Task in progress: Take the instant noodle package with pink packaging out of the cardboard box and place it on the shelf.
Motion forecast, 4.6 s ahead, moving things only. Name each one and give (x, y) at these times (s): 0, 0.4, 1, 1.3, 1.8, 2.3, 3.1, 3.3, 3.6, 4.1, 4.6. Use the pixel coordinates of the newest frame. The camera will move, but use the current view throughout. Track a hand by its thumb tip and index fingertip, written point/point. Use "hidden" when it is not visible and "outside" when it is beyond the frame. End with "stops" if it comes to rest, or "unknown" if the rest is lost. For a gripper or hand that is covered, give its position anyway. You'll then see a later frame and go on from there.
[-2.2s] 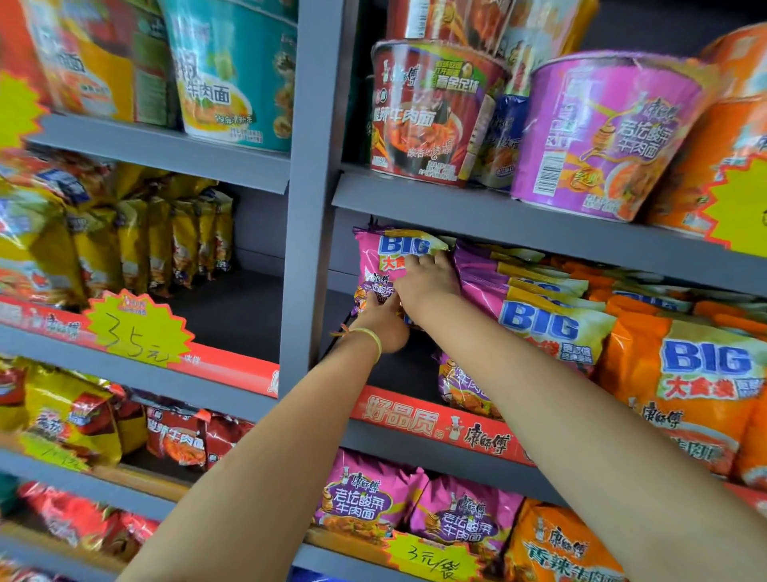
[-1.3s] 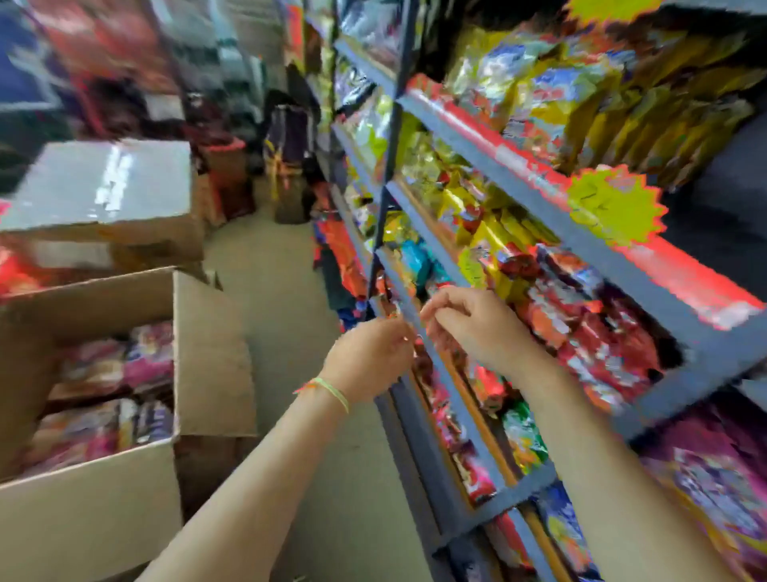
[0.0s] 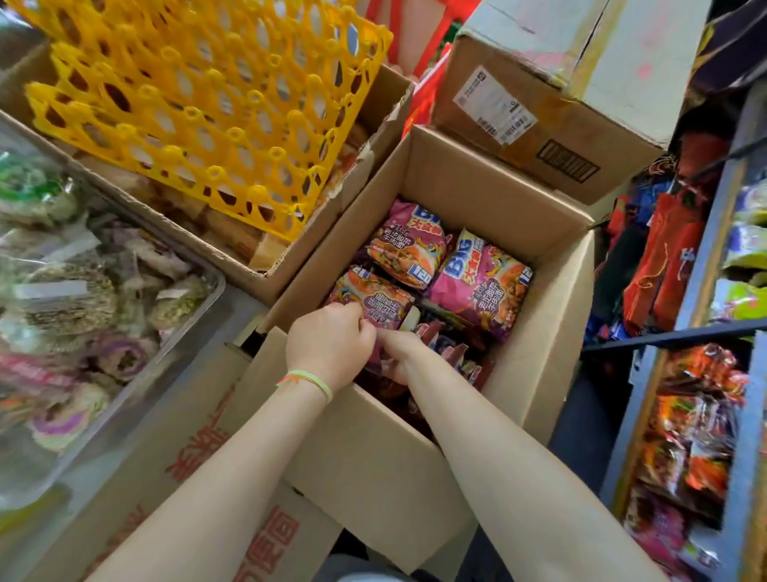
pink BIG noodle packet: (373, 304) (393, 313) (400, 319) (386, 318) (382, 300) (401, 275) hidden hidden hidden hidden hidden
pink BIG noodle packet: (482, 282) (482, 282) (484, 277) (478, 278) (460, 289) (460, 297) hidden hidden hidden hidden hidden
left hand: (364, 314)/(355, 321) (364, 315)/(359, 308) (408, 310)/(392, 305) (400, 300)/(383, 300) (395, 285)/(372, 279) (437, 268)/(435, 274) unknown
right hand: (355, 327)/(363, 335) (402, 317)/(409, 324) (460, 294)/(482, 270) (456, 328)/(494, 260) (446, 288)/(472, 283) (471, 312)/(473, 301) unknown

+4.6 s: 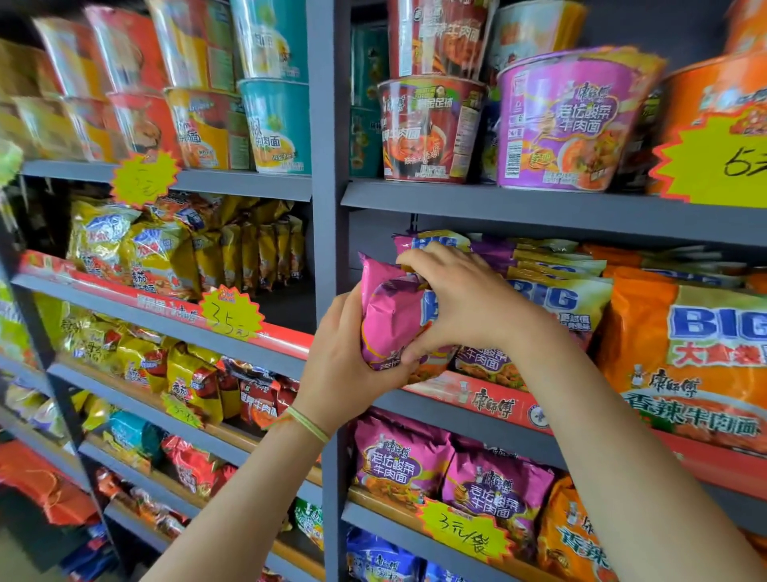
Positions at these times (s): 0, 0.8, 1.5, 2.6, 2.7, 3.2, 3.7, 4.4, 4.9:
pink BIG noodle packet: (378, 276) (401, 249) (390, 241) (422, 245) stops
pink BIG noodle packet: (405, 322) (417, 304) (412, 284) (410, 249) stops
left hand: (420, 355)/(381, 280) (407, 346)/(384, 287) (449, 337)/(428, 307) (348, 334)/(361, 336) (267, 359)/(282, 358) outside unknown
right hand: (398, 364)/(395, 261) (393, 309)/(426, 247) (411, 291)/(407, 228) (390, 305)/(370, 318) (315, 344)/(296, 362) outside outside outside outside

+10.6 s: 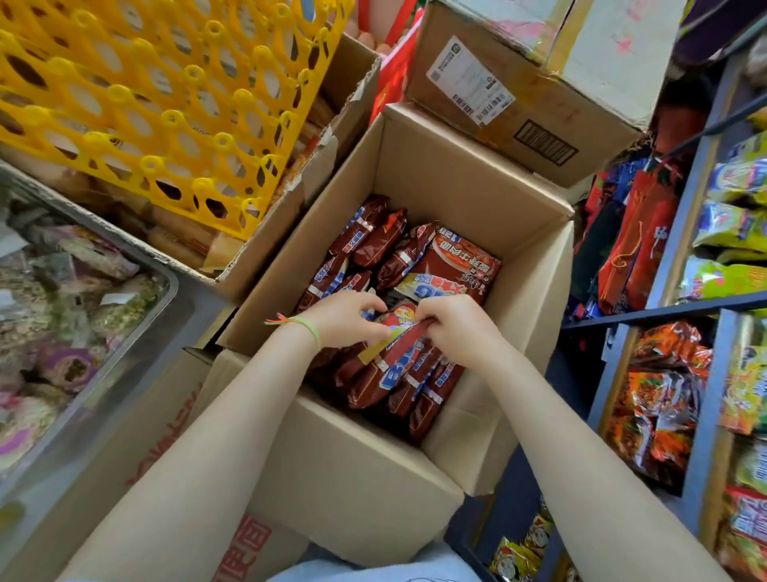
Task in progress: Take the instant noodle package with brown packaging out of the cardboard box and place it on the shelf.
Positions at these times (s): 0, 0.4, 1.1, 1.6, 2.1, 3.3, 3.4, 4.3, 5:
pair of brown BIG noodle packets: (386, 355) (437, 353) (631, 485) outside hidden hidden hidden hidden hidden
left hand: (392, 325)/(388, 304) (404, 322)/(400, 316) (533, 326)/(549, 340) outside unknown
right hand: (434, 321)/(415, 320) (500, 321)/(475, 304) outside/(737, 358) outside unknown

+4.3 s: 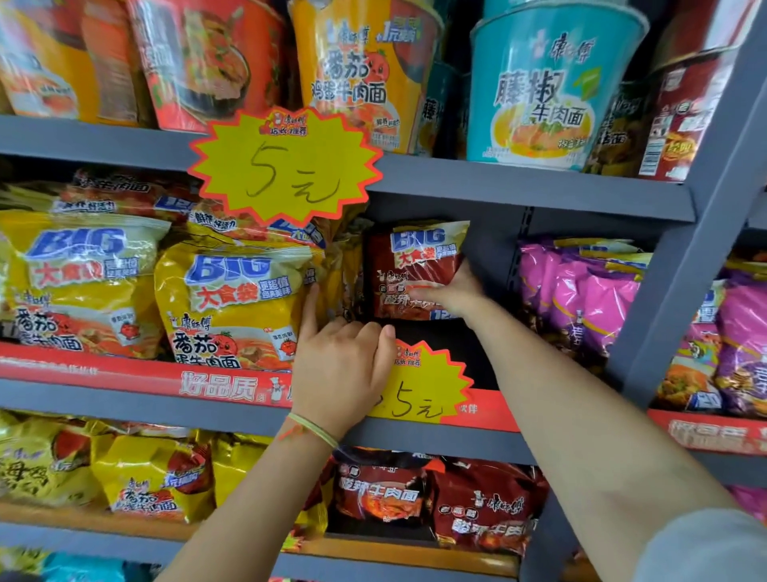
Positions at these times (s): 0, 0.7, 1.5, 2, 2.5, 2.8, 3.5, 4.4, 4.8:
left hand: (379, 317)/(365, 347) (377, 316)/(366, 347) (246, 391)/(256, 423) unknown
right hand: (402, 297)/(441, 265) (387, 300)/(438, 284) (287, 366)/(282, 388) unknown

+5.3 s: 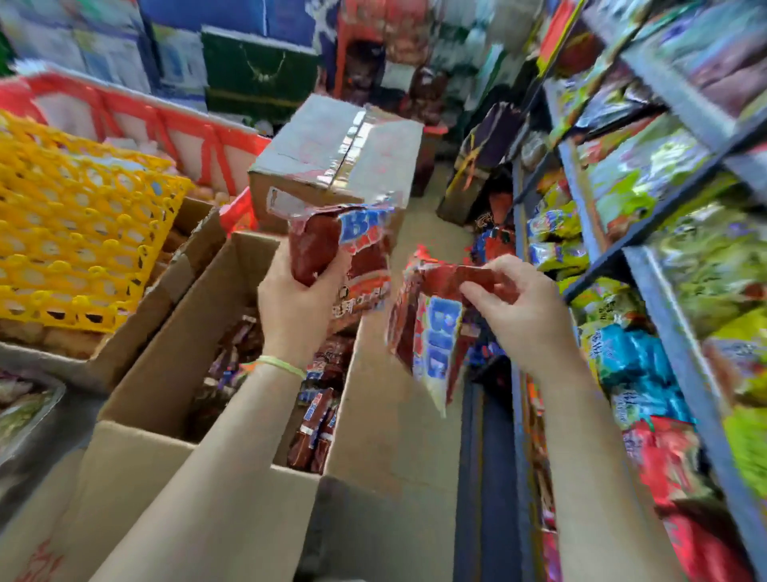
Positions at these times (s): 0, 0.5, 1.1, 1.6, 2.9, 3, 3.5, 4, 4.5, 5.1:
brown BIG noodle packet: (344, 258) outside outside outside hidden hidden hidden hidden hidden hidden
brown BIG noodle packet: (434, 326) outside outside outside outside outside hidden hidden hidden hidden
left hand: (345, 253)/(328, 242) outside outside unknown
right hand: (462, 286)/(472, 292) outside unknown

